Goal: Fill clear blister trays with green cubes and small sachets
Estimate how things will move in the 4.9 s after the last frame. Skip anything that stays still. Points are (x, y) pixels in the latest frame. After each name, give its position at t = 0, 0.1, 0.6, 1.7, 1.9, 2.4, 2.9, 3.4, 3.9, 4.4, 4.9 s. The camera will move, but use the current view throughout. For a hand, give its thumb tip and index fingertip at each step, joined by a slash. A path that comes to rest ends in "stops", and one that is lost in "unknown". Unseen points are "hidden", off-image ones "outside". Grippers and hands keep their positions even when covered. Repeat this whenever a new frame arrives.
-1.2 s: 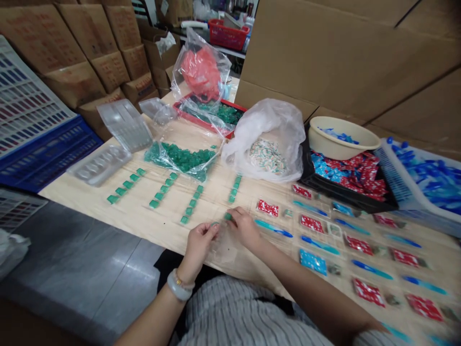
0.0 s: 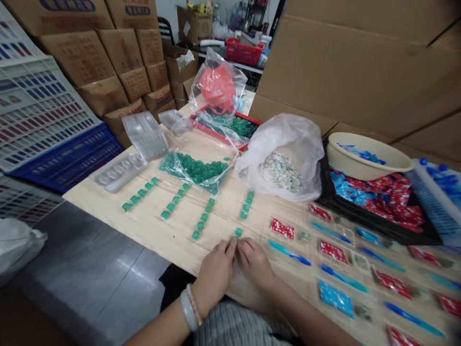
clear blister tray with green cubes: (234, 258) (235, 256) hidden (240, 261) (239, 259) (237, 247) stops
left hand: (230, 259)/(237, 240) (229, 260)/(236, 240) (225, 185)/(231, 179) (241, 249)/(243, 243) (242, 249)/(243, 241) (219, 193)/(220, 191) (198, 159)/(199, 158) (178, 141)/(175, 140) (210, 167)/(209, 166) (194, 160)/(197, 164) (202, 167)/(204, 167)
right hand: (239, 247)/(234, 252) (241, 250)/(236, 254) (241, 192)/(238, 193) (255, 250)/(253, 246) (261, 242)/(258, 239) (261, 92)/(261, 91) (208, 165)/(206, 165) (213, 161)/(208, 158) (214, 163)/(212, 157) (226, 163)/(219, 159) (201, 163)/(196, 164)

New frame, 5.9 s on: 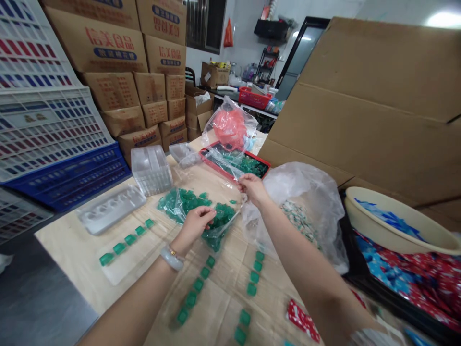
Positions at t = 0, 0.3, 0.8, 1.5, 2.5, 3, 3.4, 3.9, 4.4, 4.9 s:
clear blister tray with green cubes: (241, 331) (241, 331) (241, 331) (241, 331) (241, 331) (241, 331) (241, 331) (241, 331) outside outside
green cube: hidden hidden hidden hidden hidden (221, 235) (229, 266) (226, 307) outside outside
left hand: (218, 212)/(215, 214) (216, 207)/(216, 210) (218, 206)/(219, 213) (218, 226)/(223, 234) (213, 217)/(218, 223) (228, 240)/(228, 244) (231, 267)/(228, 278) (230, 318)/(228, 329) outside outside
right hand: (241, 176)/(241, 175) (238, 173)/(235, 171) (222, 213)/(221, 210) (236, 194)/(235, 195) (249, 164)/(244, 158) (235, 235)/(234, 240) unknown

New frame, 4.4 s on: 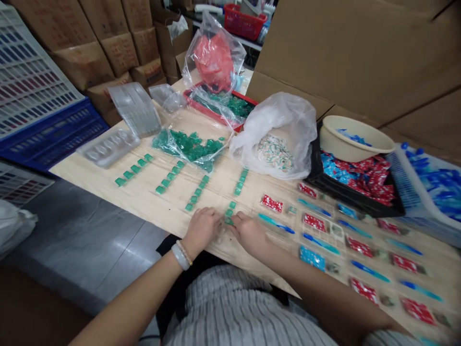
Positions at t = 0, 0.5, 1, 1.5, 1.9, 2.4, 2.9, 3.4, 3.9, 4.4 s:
green cube: hidden hidden hidden (216, 165) (212, 175) (218, 226) stops
green cube: hidden hidden hidden hidden hidden hidden hidden hidden (219, 222) (216, 240)
left hand: (220, 222)/(222, 222) (216, 221)/(218, 222) (220, 199)/(218, 206) (211, 160)/(214, 153) (209, 167)/(206, 167) (212, 236)/(219, 223) (207, 207)/(211, 213) (197, 149)/(203, 145) (208, 219)/(213, 219) (207, 249)/(217, 239)
right hand: (231, 226)/(231, 223) (224, 224)/(224, 222) (227, 211)/(222, 206) (242, 96)/(245, 105) (222, 141)/(216, 139) (223, 232)/(222, 231) (220, 231)/(213, 226) (225, 170)/(221, 163) (220, 223)/(216, 220) (217, 244)/(217, 239)

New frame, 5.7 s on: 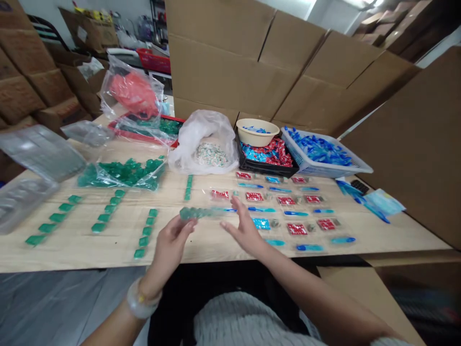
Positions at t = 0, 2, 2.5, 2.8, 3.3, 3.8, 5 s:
clear blister tray with green cubes: (204, 212) (224, 204) stops
clear blister tray with green cubes: (189, 187) (173, 208) (174, 212) (183, 226) (222, 223) (281, 207) (292, 200)
clear blister tray with green cubes: (146, 233) hidden (153, 191) (152, 201) (249, 173) (257, 176) (272, 178)
right hand: (224, 220)/(230, 198) (182, 230)/(180, 229) (180, 244)/(177, 226) (185, 273)/(177, 247) (245, 242)/(236, 231) (310, 208)/(304, 205) (310, 183)/(306, 181)

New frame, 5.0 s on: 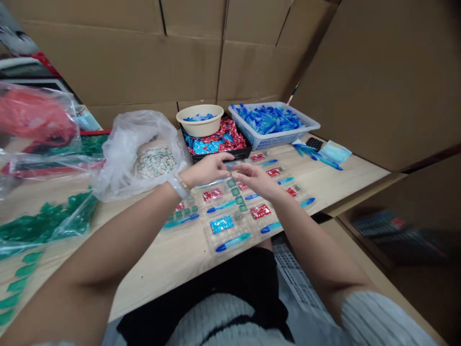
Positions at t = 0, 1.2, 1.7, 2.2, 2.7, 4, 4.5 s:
clear blister tray with green cubes: (237, 194) (213, 207) (219, 204) stops
clear blister tray with green cubes: (16, 286) (16, 286) (79, 289) (116, 298) (235, 229) (235, 228) (235, 236)
clear blister tray with green cubes: outside outside outside outside hidden (206, 231) (224, 258)
left hand: (227, 174)/(228, 160) (96, 251)/(85, 235) outside outside unknown
right hand: (238, 176)/(238, 173) (207, 200)/(207, 196) (79, 330)/(67, 300) (114, 328)/(102, 321) (223, 222)/(213, 224) (238, 244)/(242, 220) (248, 250)/(245, 230)

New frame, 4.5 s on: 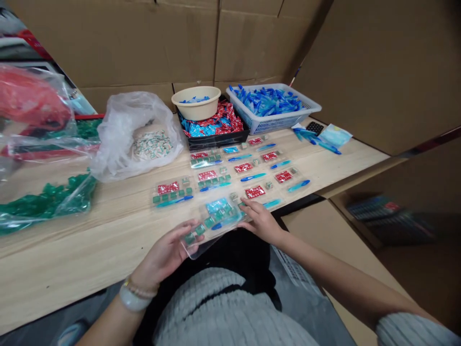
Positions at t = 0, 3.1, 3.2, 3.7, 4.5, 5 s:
clear blister tray with green cubes: (229, 213) (209, 223) stops
empty clear blister tray: hidden outside (4, 282) (31, 277) stops
left hand: (193, 227)/(196, 220) outside outside/(15, 292) (28, 293)/(36, 272) (31, 291)/(41, 271) (40, 291)/(45, 290)

